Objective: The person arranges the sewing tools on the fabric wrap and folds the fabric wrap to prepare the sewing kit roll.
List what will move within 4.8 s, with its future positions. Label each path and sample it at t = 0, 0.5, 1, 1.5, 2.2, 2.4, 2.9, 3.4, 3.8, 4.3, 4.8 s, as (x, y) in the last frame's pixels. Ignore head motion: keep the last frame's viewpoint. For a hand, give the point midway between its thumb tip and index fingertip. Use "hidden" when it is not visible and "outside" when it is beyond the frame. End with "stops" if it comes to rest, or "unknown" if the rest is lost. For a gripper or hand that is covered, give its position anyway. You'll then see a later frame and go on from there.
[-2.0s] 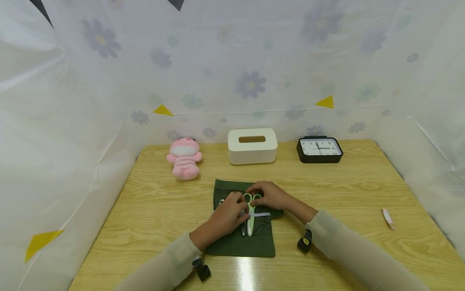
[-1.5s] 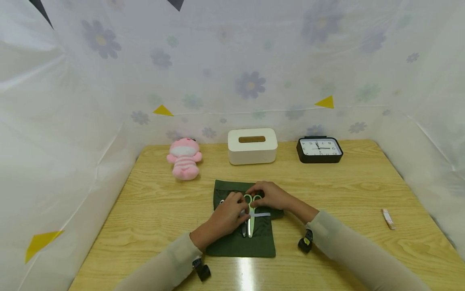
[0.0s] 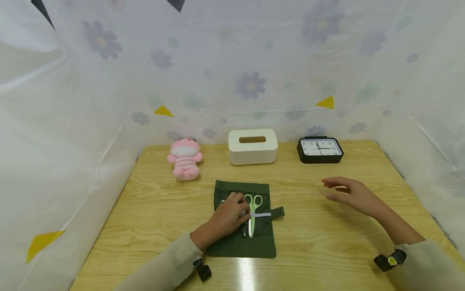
small pink needle case: (389, 219) (389, 219) (389, 219) (389, 218) (385, 214) (372, 211) (333, 202) (284, 190) (268, 199) (266, 207) (269, 202)
left hand: (252, 216) (252, 216) (252, 216) (252, 216) (252, 216) (254, 214) (263, 216) (264, 216) (263, 217) (263, 216) (268, 216)
right hand: (327, 187) (362, 193) (382, 204) (383, 209) (380, 208) (370, 204) (332, 195) (286, 185) (268, 194) (267, 204) (270, 197)

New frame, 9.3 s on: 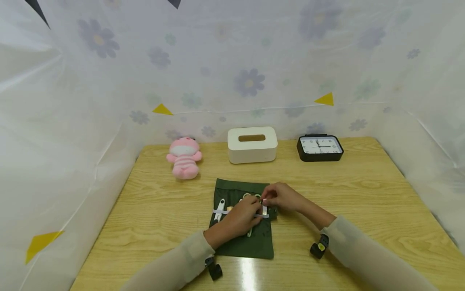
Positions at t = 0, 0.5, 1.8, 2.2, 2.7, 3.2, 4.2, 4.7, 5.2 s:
small pink needle case: (264, 209) (265, 210) (265, 211) (266, 209) (268, 206) (269, 200) (268, 208) (266, 212) (265, 213)

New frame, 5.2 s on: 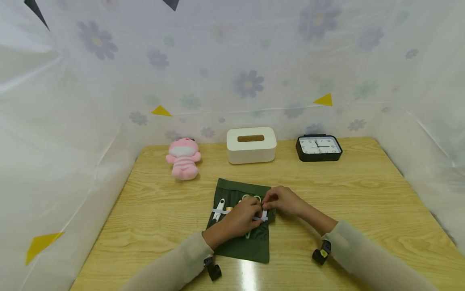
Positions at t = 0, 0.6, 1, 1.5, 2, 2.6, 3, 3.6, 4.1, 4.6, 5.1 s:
dark green fabric wrap: (240, 220) (240, 220) (239, 220) (240, 220) (240, 220) (239, 220) (239, 221) (239, 220) (248, 216) (258, 209) (259, 205)
light green scissors: (250, 212) (250, 212) (250, 212) (250, 212) (250, 212) (250, 212) (250, 212) (250, 212) (254, 205) (254, 197) (253, 194)
small pink needle case: (264, 213) (263, 216) (263, 218) (263, 220) (263, 220) (264, 219) (264, 219) (264, 219) (267, 201) (260, 186) (255, 181)
left hand: (264, 221) (263, 222) (264, 221) (263, 221) (264, 220) (239, 189) (222, 182) (223, 184) (220, 194) (228, 219) (233, 223)
right hand: (265, 207) (266, 208) (266, 209) (265, 212) (265, 211) (268, 219) (262, 247) (264, 246) (283, 221) (284, 186) (278, 177)

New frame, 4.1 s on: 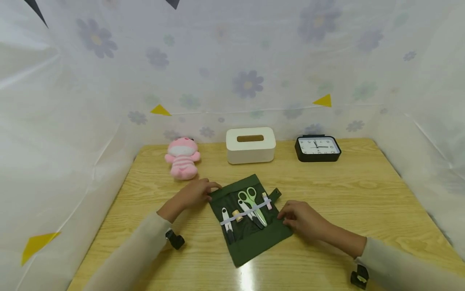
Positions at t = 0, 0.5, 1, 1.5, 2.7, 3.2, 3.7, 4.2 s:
dark green fabric wrap: (248, 216) (257, 209) (258, 205) (258, 206) (258, 199) (257, 198) (257, 198) (257, 194)
light green scissors: (254, 205) (254, 197) (252, 194) (253, 194) (253, 194) (253, 194) (253, 194) (247, 190)
small pink needle case: (267, 201) (259, 186) (254, 181) stops
left hand: (219, 194) (227, 219) (232, 223) (232, 223) (232, 215) (237, 200) (242, 213) (242, 193)
right hand: (282, 221) (284, 187) (278, 178) (282, 180) (291, 213) (285, 199) (282, 212) (280, 193)

